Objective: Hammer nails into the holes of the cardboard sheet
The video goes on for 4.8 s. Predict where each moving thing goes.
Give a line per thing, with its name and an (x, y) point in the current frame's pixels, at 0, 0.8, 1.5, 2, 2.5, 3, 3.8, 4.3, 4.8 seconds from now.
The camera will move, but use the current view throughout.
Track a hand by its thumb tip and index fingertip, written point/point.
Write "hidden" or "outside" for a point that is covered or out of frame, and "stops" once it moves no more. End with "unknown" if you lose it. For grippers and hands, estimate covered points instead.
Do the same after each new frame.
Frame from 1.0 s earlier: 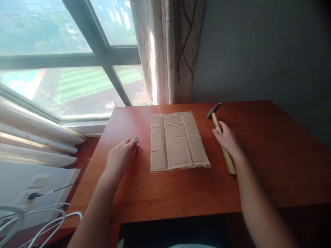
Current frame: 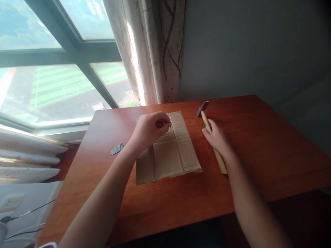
wooden-handled hammer: (210, 132) (211, 131) (210, 131) (210, 131) (210, 131) (210, 132) (212, 138) stops
right hand: (204, 129)/(207, 120) (204, 129)/(207, 120) (204, 130)/(207, 120) (204, 129)/(207, 120) (204, 129)/(206, 122) (205, 128)/(206, 132) (203, 136)/(204, 143) (199, 137)/(196, 142) (199, 137)/(193, 138)

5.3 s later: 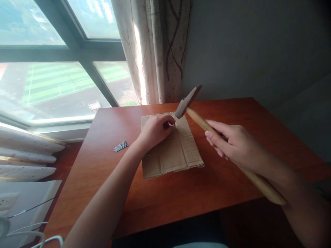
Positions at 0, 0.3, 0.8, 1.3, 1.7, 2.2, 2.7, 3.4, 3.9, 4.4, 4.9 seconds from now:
wooden-handled hammer: (215, 135) (217, 137) (209, 138) (211, 136) (210, 137) (207, 141) (231, 108) (242, 109) stops
left hand: (170, 127)/(174, 125) (168, 132)/(168, 126) (169, 135)/(168, 129) (169, 136)/(168, 130) (169, 136)/(168, 130) (169, 136)/(168, 130) (169, 137)/(168, 131) (169, 137)/(168, 132) (169, 136)/(169, 132) (124, 140)/(125, 141) (125, 148)/(123, 150)
right hand: (206, 133)/(204, 139) (207, 134)/(206, 139) (202, 135)/(194, 134) (201, 134)/(193, 130) (200, 135)/(192, 134) (197, 138)/(191, 138) (222, 119)/(223, 114) (229, 104)/(226, 117) (231, 101)/(231, 119) (236, 100)/(233, 120) (237, 100)/(233, 119)

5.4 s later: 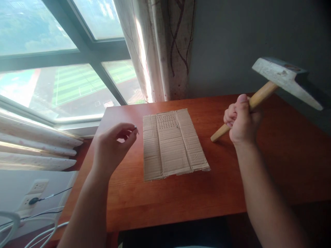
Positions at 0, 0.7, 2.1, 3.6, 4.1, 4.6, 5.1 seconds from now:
wooden-handled hammer: (254, 101) (255, 101) hidden (204, 122) (204, 123) (202, 127) (219, 105)
small steel nail: (137, 131) (174, 124) (174, 125) stops
left hand: (137, 133)/(136, 132) (173, 124)/(172, 124) (172, 127)/(173, 126) (172, 127)/(174, 129) (171, 129)/(174, 127) (173, 131)/(172, 126) (171, 131)/(171, 128)

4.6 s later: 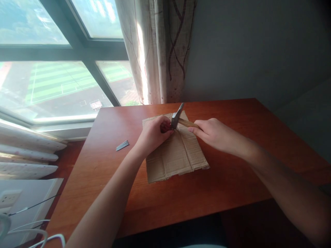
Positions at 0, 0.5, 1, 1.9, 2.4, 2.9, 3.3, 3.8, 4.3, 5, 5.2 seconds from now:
wooden-handled hammer: (202, 129) (218, 109) (202, 127) (233, 107) (255, 119) (251, 117) stops
small steel nail: hidden hidden hidden hidden hidden hidden (124, 146) (125, 146) (153, 127) (171, 126) (171, 126)
left hand: (173, 133)/(172, 128) (171, 132)/(171, 130) (173, 133)/(170, 126) (172, 133)/(170, 127) (149, 122)/(150, 118) (126, 147)/(125, 148) (126, 147)/(124, 149) (126, 147)/(123, 151) (152, 129)/(151, 128) (170, 127)/(169, 126) (170, 126)/(169, 126)
right hand: (188, 128)/(201, 136) (210, 105)/(216, 120) (186, 127)/(202, 135) (224, 104)/(226, 122) (238, 115)/(240, 135) stops

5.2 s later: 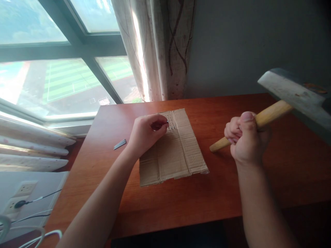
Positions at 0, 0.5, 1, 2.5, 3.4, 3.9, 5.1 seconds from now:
wooden-handled hammer: (265, 117) (265, 117) (235, 111) (200, 120) (202, 123) (196, 128) (217, 107)
left hand: (167, 126)/(166, 125) (167, 126)/(167, 126) (167, 127)/(167, 127) (166, 128)/(169, 129) (164, 135)/(166, 129) stops
right hand: (243, 112)/(247, 135) (243, 112)/(247, 135) (223, 112)/(228, 130) (183, 121)/(203, 132) (185, 123)/(203, 135) (180, 127)/(198, 137) (205, 104)/(218, 122)

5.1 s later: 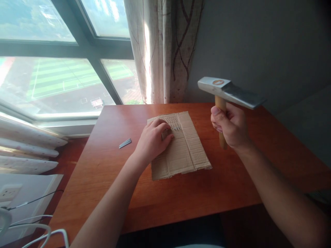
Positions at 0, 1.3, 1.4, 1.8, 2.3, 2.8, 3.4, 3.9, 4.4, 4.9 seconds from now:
wooden-handled hammer: (221, 110) (248, 109) (248, 109) (252, 110) (251, 109) (251, 109) (252, 110) (251, 110) (226, 111) (204, 119)
small steel nail: hidden hidden hidden (127, 144) (146, 132) (172, 126) stops
left hand: (171, 134)/(171, 131) (127, 144)/(126, 146) (127, 144)/(126, 146) (128, 145)/(126, 149) (146, 133)/(144, 132) (170, 127)/(170, 127) (169, 128)/(169, 127) (171, 128)/(171, 128) stops
right hand: (212, 107)/(221, 123) (241, 107)/(234, 125) (241, 108)/(234, 126) (245, 108)/(237, 126) (243, 107)/(237, 125) (244, 108)/(238, 126) (243, 108)/(238, 126) (243, 108)/(239, 126) (218, 109)/(221, 125) (193, 116)/(205, 130)

